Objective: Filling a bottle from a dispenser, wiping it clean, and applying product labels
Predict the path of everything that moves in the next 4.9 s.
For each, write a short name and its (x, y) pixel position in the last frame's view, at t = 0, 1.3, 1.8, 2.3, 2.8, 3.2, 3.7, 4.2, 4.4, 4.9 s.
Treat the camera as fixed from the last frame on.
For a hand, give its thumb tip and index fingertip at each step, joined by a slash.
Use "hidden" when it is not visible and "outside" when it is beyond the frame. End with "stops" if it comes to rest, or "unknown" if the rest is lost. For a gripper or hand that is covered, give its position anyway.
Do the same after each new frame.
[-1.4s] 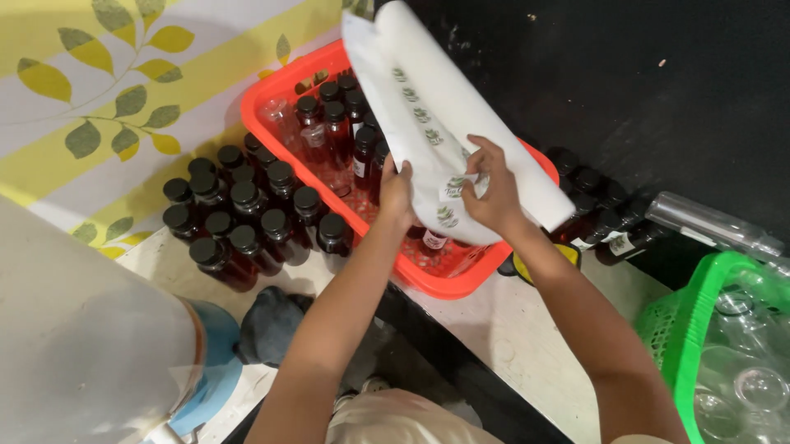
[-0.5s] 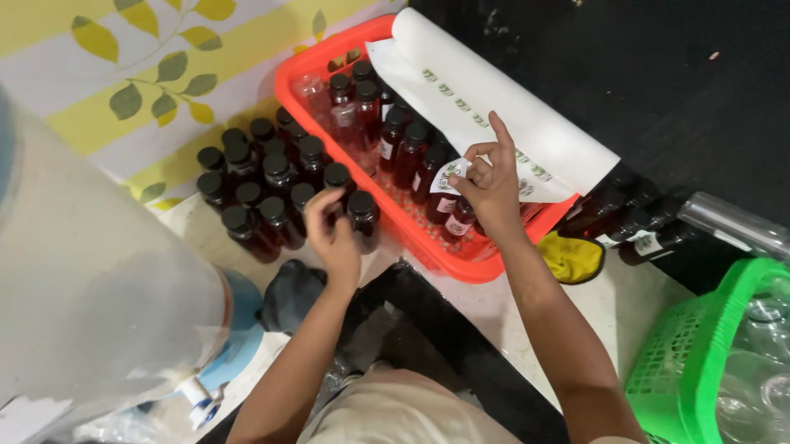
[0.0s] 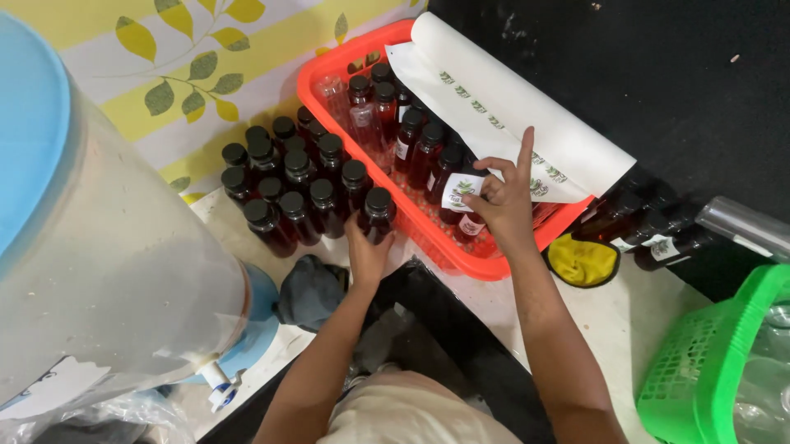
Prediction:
white tea logo sticker: (463, 192) (447, 223) (441, 229) (440, 224) (444, 226) (444, 226) (442, 226) (434, 223) (436, 225) (428, 225)
black-capped bottle of tea: (378, 215) (436, 226) (435, 227) (434, 225) (435, 226) (435, 225) (433, 226) (429, 225) stops
left hand: (394, 233)/(357, 211) (426, 209)/(439, 208) (416, 204)/(437, 210) (416, 202)/(440, 207) (419, 205)/(440, 206) (417, 207)/(437, 206) (415, 208)/(434, 204) (412, 204)/(437, 205) (413, 203)/(437, 206) (410, 197)/(438, 205)
right hand: (461, 202)/(535, 136) (444, 215)/(491, 165) (440, 218)/(489, 172) (440, 216)/(490, 171) (443, 218)/(490, 170) (441, 218)/(488, 169) (435, 225)/(486, 175) (432, 250)/(456, 218) (438, 258)/(436, 216) (431, 238)/(445, 201)

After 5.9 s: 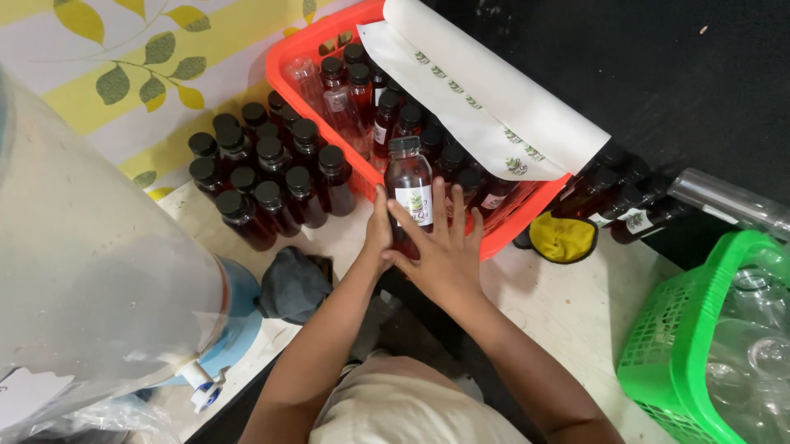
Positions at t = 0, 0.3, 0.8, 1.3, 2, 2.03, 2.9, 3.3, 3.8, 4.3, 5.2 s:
white tea logo sticker: (413, 205) (417, 209) (415, 221) (423, 213) (431, 203) (430, 201) (331, 222) (341, 198) (392, 218) (410, 244) hidden
black-capped bottle of tea: (409, 202) (413, 205) (415, 220) (422, 208) (426, 203) (425, 200) (323, 216) (338, 197) (392, 206) (416, 222) (432, 159)
dark grey cloth: (294, 285) (294, 285) (294, 285) (294, 285) (294, 285) (294, 285) (292, 300) (380, 274) (487, 264) (502, 272) (425, 208)
left hand: (389, 175)/(410, 185) (403, 169)/(424, 182) (393, 180)/(425, 193) (397, 167)/(429, 178) (405, 182)/(416, 170) (402, 182)/(410, 169) (324, 215)/(319, 192) (328, 190)/(340, 174) (387, 203)/(393, 181) (408, 239)/(433, 198) (440, 175)/(437, 139)
right hand: (382, 256)/(390, 205) (383, 266)/(387, 221) (414, 225)/(447, 172) (460, 186)/(437, 160) (462, 175)/(442, 156) (462, 175)/(440, 157) (291, 246)/(290, 239) (376, 232)/(369, 229) (464, 252)/(478, 230) (486, 243)/(466, 222) (399, 193)/(473, 142)

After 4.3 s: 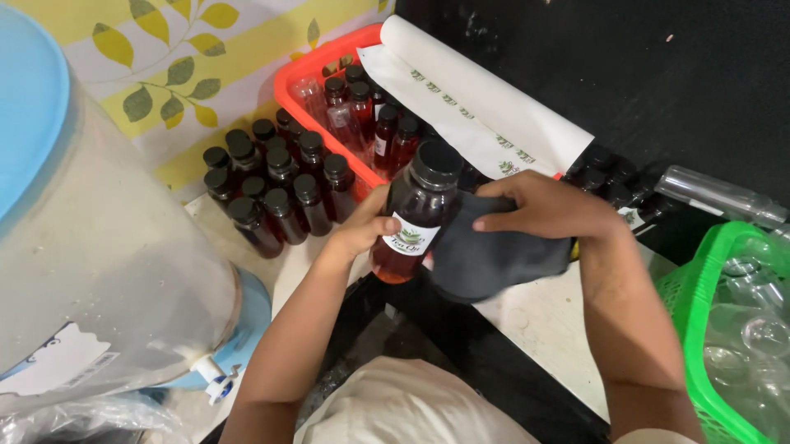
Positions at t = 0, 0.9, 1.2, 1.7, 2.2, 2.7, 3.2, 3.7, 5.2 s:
white tea logo sticker: (410, 236) hidden hidden hidden (394, 186) (401, 195) (386, 165) (381, 183) (411, 198)
black-capped bottle of tea: (415, 215) (427, 161) (428, 174) (433, 173) (399, 170) (403, 182) (385, 153) (382, 169) (403, 183)
dark grey cloth: (494, 249) (422, 197) (427, 206) (430, 200) (404, 235) (389, 266) (384, 244) (392, 254) (410, 279)
left hand: (407, 229)/(430, 193) (435, 174)/(431, 142) (426, 185)/(421, 147) (435, 166)/(428, 130) (382, 135)/(383, 134) (384, 154)/(384, 142) (369, 143)/(374, 147) (398, 143)/(404, 146) (388, 136)/(405, 126)
right hand: (479, 229)/(461, 212) (398, 189)/(464, 141) (458, 172)/(475, 126) (429, 165)/(463, 138) (416, 161)/(421, 137) (399, 219)/(439, 176) (381, 208)/(423, 163) (390, 200)/(413, 149) (389, 249)/(443, 184)

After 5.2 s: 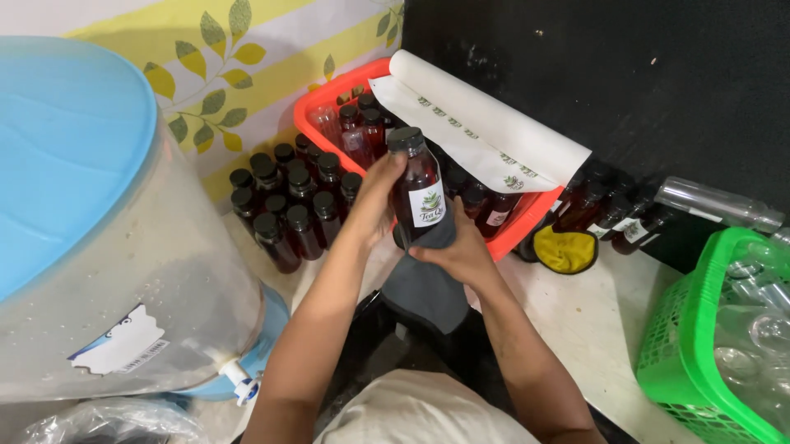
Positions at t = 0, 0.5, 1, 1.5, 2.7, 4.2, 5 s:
white tea logo sticker: (427, 205) (429, 200) (431, 195) (433, 190) (435, 181) hidden hidden
black-capped bottle of tea: (420, 191) (426, 199) (420, 182) (425, 179) (427, 168) (412, 165) (413, 165)
dark grey cloth: (427, 281) (443, 269) (422, 243) (448, 236) (423, 227) (415, 216) (435, 217)
left hand: (407, 148)/(420, 141) (444, 193)/(445, 153) (440, 179)/(429, 127) (441, 160)/(442, 146) (443, 156)/(439, 106) (422, 159)/(426, 146) (424, 162)/(429, 150)
right hand: (407, 254)/(454, 196) (400, 238)/(455, 163) (401, 231)/(448, 169) (455, 213)/(460, 210) (421, 205)/(448, 171) (394, 201)/(427, 159) (398, 198)/(424, 150)

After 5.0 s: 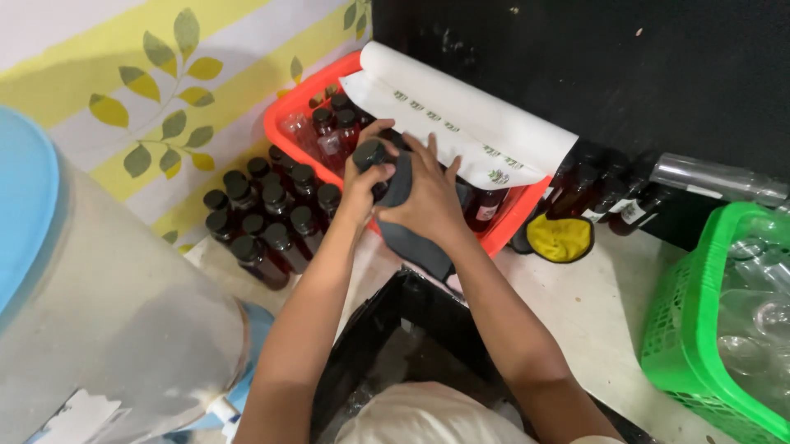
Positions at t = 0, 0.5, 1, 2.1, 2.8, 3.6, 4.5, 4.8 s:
dark grey cloth: (413, 228) (428, 247) (410, 228) (431, 260) (420, 240) (416, 237) (405, 235) (393, 230)
left hand: (394, 173)/(400, 158) (389, 166)/(392, 153) (395, 169)/(399, 143) (386, 155)/(397, 134) (380, 168)/(390, 152) (393, 169)/(403, 142) (392, 165)/(393, 113) (388, 172)/(393, 142)
right hand: (372, 213)/(396, 157) (404, 241)/(426, 192) (362, 216)/(398, 154) (401, 245)/(417, 208) (388, 222)/(408, 178) (377, 217)/(409, 165) (373, 214)/(412, 165) (370, 210)/(400, 151)

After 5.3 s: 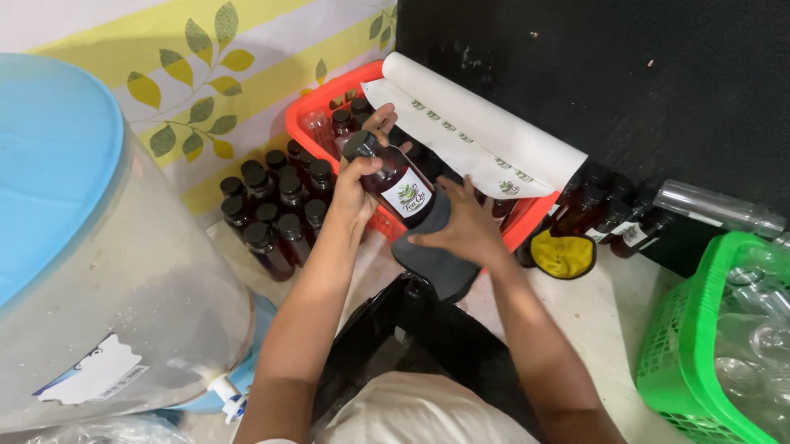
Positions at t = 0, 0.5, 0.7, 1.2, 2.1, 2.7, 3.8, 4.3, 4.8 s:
black-capped bottle of tea: (395, 183) (390, 174) (388, 174) (386, 183) (388, 182) (393, 177) (377, 180) stops
dark grey cloth: (434, 252) (430, 240) (423, 235) (426, 253) (418, 246) (426, 239) (403, 235) stops
left hand: (380, 161)/(385, 148) (384, 169)/(386, 97) (390, 174)/(386, 100) (364, 160)/(356, 102) (381, 165)/(383, 150) (396, 170)/(397, 120) (381, 165)/(385, 125) (385, 168)/(382, 150) (374, 161)/(372, 144)
right hand: (407, 243)/(435, 186) (388, 219)/(406, 158) (376, 213)/(408, 147) (412, 228)/(420, 212) (394, 230)/(435, 177) (384, 222)/(411, 165) (379, 226)/(410, 159) (380, 224)/(427, 178) (393, 231)/(432, 182)

